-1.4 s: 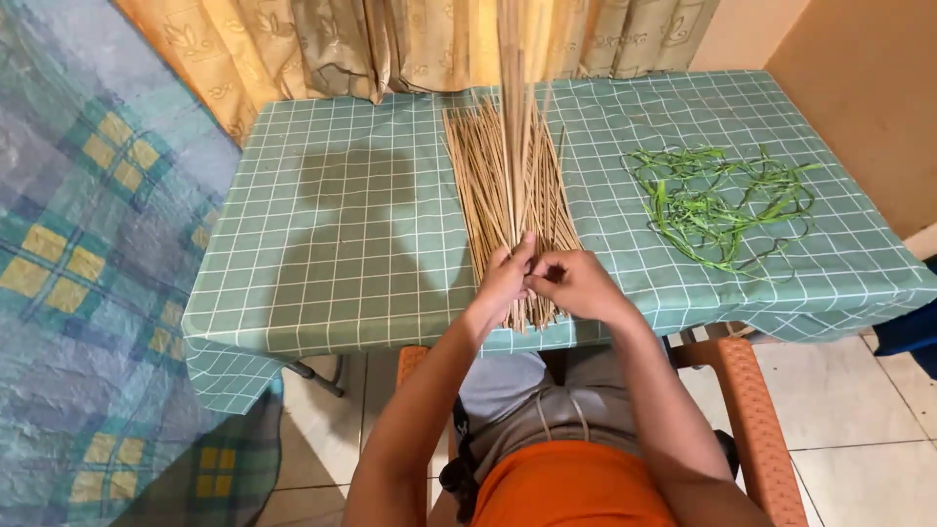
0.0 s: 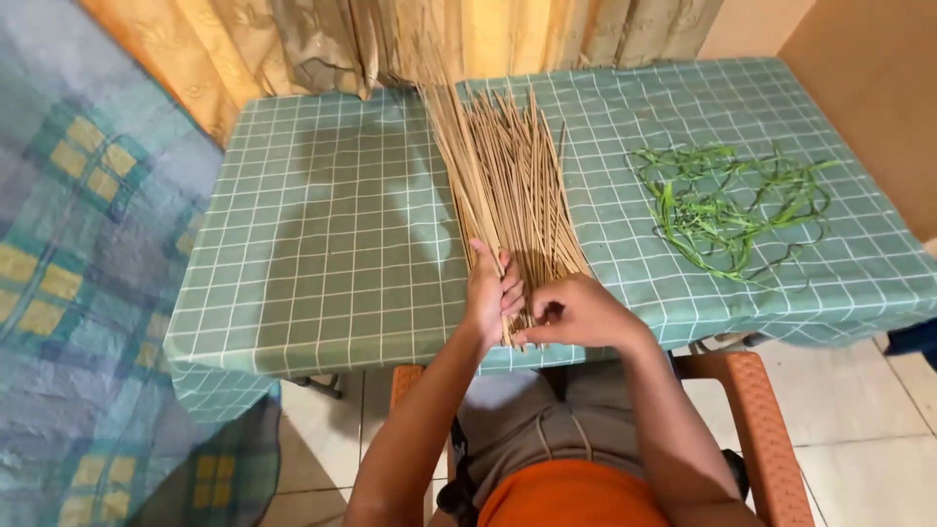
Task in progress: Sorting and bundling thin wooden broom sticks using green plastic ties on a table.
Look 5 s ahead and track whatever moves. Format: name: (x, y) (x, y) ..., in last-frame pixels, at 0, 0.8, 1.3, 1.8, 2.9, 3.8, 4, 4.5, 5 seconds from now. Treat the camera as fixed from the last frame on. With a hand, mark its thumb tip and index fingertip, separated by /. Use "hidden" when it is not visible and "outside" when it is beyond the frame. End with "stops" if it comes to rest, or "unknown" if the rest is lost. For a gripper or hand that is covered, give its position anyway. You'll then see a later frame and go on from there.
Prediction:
bundle of thin wooden broom sticks: (468, 187) (498, 176) (513, 142) (503, 159) (493, 186) (492, 195) (489, 193) stops
left hand: (465, 238)/(506, 262) (478, 260)/(521, 289) (482, 238)/(520, 269) (468, 232)/(517, 261) (485, 248)/(519, 271) (517, 253)/(525, 283) (517, 252)/(521, 271) (479, 244)/(514, 268) (482, 246)/(516, 270)
right hand: (520, 336)/(541, 325) (635, 214)/(646, 240) (575, 221)/(579, 238) (545, 245)/(557, 238) (560, 270)/(570, 233) (544, 365)/(553, 339) (536, 357)/(547, 342) (518, 362)/(526, 341) (501, 357)/(518, 334)

